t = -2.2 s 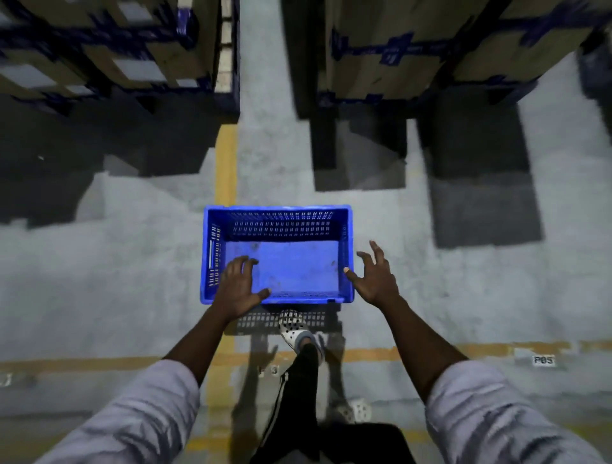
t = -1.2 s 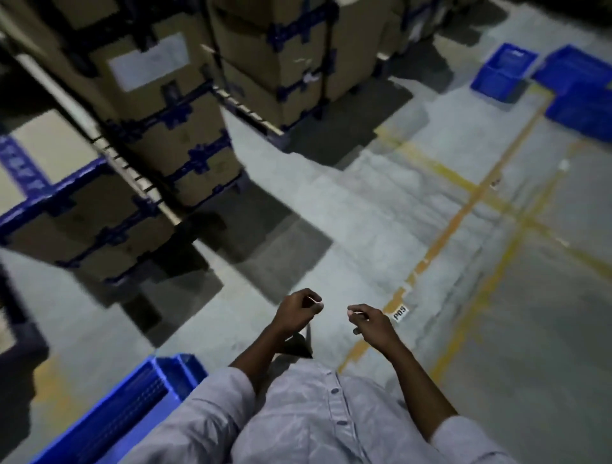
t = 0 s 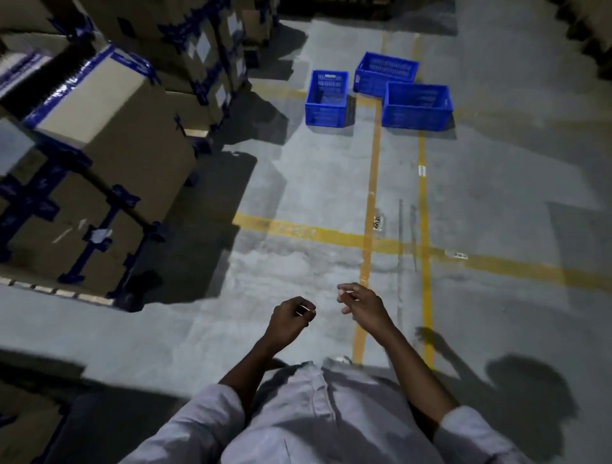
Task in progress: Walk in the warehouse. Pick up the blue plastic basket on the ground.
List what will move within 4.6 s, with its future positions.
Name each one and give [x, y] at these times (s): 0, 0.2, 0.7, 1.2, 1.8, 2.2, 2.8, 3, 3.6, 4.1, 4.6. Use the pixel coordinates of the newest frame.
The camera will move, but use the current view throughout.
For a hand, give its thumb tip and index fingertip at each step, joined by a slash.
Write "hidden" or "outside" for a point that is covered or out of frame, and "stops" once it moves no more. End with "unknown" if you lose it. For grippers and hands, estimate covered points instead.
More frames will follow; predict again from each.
blue plastic basket: [327, 98] [327, 98] [327, 98] [327, 98] [327, 98] [327, 98] [327, 98] [327, 98] [325, 102] [323, 64] [322, 10]
left hand: [312, 312]/[314, 309] [325, 266]/[327, 263] [350, 165]/[351, 163] [367, 103]/[368, 103] [358, 58]/[358, 57] [331, 29]/[331, 29] [323, 35]/[322, 35] [326, 48]/[324, 48] [322, 115]/[322, 125] [319, 84]/[314, 86] [318, 27]/[320, 38]
right hand: [341, 286]/[338, 284] [361, 252]/[357, 252] [395, 156]/[391, 157] [394, 95]/[391, 95] [386, 44]/[383, 45] [369, 15]/[366, 15] [345, 10]/[343, 12] [336, 18]/[335, 20] [327, 83]/[328, 83] [324, 39]/[328, 47] outside

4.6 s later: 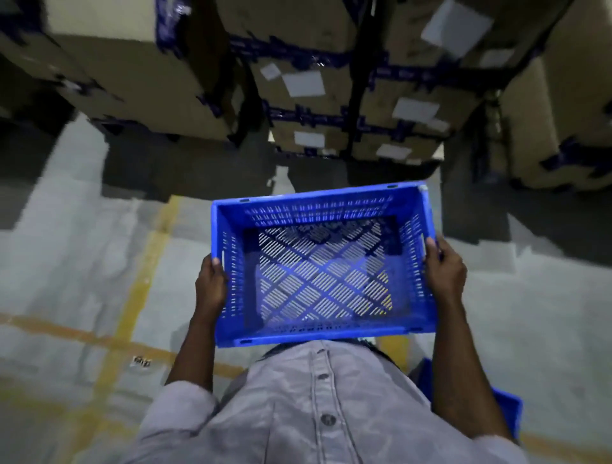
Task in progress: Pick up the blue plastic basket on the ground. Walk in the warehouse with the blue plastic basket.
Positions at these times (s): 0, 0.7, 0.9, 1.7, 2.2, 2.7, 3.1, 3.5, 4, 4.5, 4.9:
blue plastic basket: [323, 265] [254, 279] [219, 284] [31, 282] outside outside outside outside outside outside outside
left hand: [215, 252]/[223, 260] [130, 341]/[135, 337] [101, 365]/[108, 359] outside outside outside outside outside outside outside outside
right hand: [430, 238]/[434, 234] [324, 192]/[327, 184] [276, 189]/[278, 182] [55, 176]/[64, 169] outside outside outside outside outside outside outside

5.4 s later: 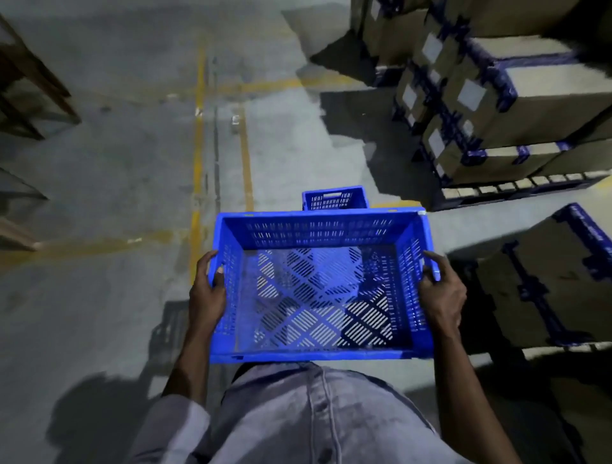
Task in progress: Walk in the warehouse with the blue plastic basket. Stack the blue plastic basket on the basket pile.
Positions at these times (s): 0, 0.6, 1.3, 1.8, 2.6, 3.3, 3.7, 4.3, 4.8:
blue plastic basket: [322, 289] [308, 235] [327, 211] [343, 207] [348, 217] [348, 219] [345, 220] [349, 217] [347, 222]
left hand: [222, 264]/[217, 250] [248, 172]/[247, 165] [306, 140]/[312, 137] [334, 150]/[344, 146] [346, 168]/[355, 166] [340, 169]/[346, 167] [333, 170]/[340, 167] [347, 167]/[354, 165] [342, 172]/[346, 169]
right hand: [427, 269]/[427, 252] [401, 267]/[409, 253] [392, 267]/[404, 265] [385, 263]/[393, 262] [374, 269]/[380, 269] [381, 269]/[387, 268] [381, 269]/[389, 266] [370, 271]/[377, 270] [371, 278]/[381, 273]

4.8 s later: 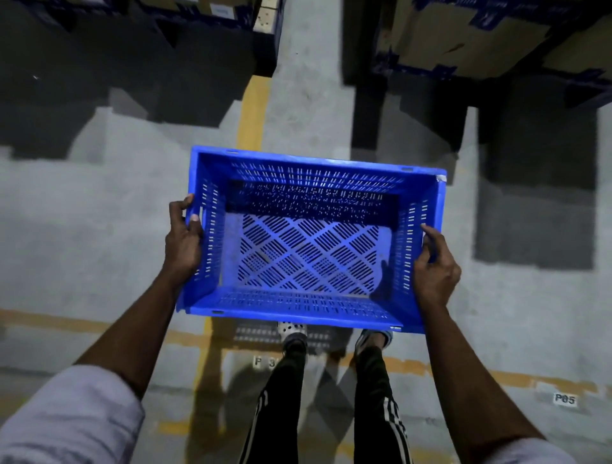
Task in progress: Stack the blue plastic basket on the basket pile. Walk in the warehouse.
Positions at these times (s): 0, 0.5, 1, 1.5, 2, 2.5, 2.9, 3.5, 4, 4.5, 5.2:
left hand: [196, 208]/[195, 199] [201, 197]/[201, 186] [212, 224]/[196, 199] [254, 293]/[252, 270] [284, 210]/[278, 175] [301, 188]/[293, 149] [272, 249]/[250, 202] [254, 298]/[223, 245] [263, 363]/[228, 303] outside outside
right hand: [431, 246]/[429, 225] [423, 255]/[426, 231] [402, 251]/[426, 235] [370, 297]/[382, 276] [350, 223]/[377, 192] [354, 203]/[373, 159] [363, 254]/[408, 223] [358, 304]/[402, 273] [393, 386]/[426, 350] outside outside

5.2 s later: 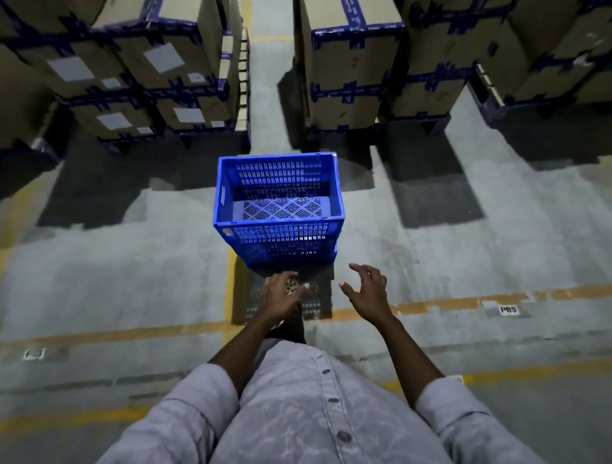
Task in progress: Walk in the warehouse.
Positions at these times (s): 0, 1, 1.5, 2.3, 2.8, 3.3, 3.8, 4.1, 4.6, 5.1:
left hand: [308, 282]/[298, 274] [253, 213]/[223, 200] [254, 211]/[219, 197] [229, 216]/[210, 201] [234, 214]/[213, 200] [269, 230]/[258, 224] [281, 251]/[265, 221] [284, 249]/[271, 231] [334, 238]/[323, 218] [459, 217]/[446, 203]
right hand: [342, 279]/[351, 264] [309, 204]/[332, 186] [339, 214]/[350, 185] [335, 219]/[347, 188] [337, 217]/[348, 187] [336, 225]/[351, 208] [339, 222]/[350, 208] [344, 232]/[353, 224] [373, 238]/[376, 227] [482, 215]/[483, 207]

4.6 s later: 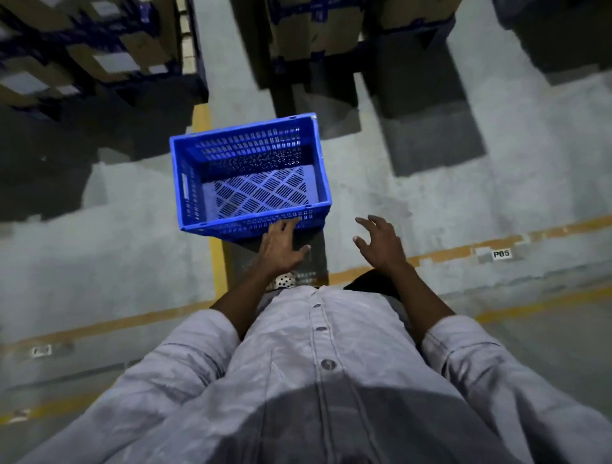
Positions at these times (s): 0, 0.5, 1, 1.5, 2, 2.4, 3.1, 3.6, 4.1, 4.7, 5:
left hand: [310, 244]/[295, 217] [458, 205]/[443, 183] [595, 141]/[583, 128] outside outside outside outside outside outside outside outside
right hand: [356, 235]/[359, 218] [486, 194]/[488, 180] [605, 157]/[610, 146] outside outside outside outside outside outside outside outside

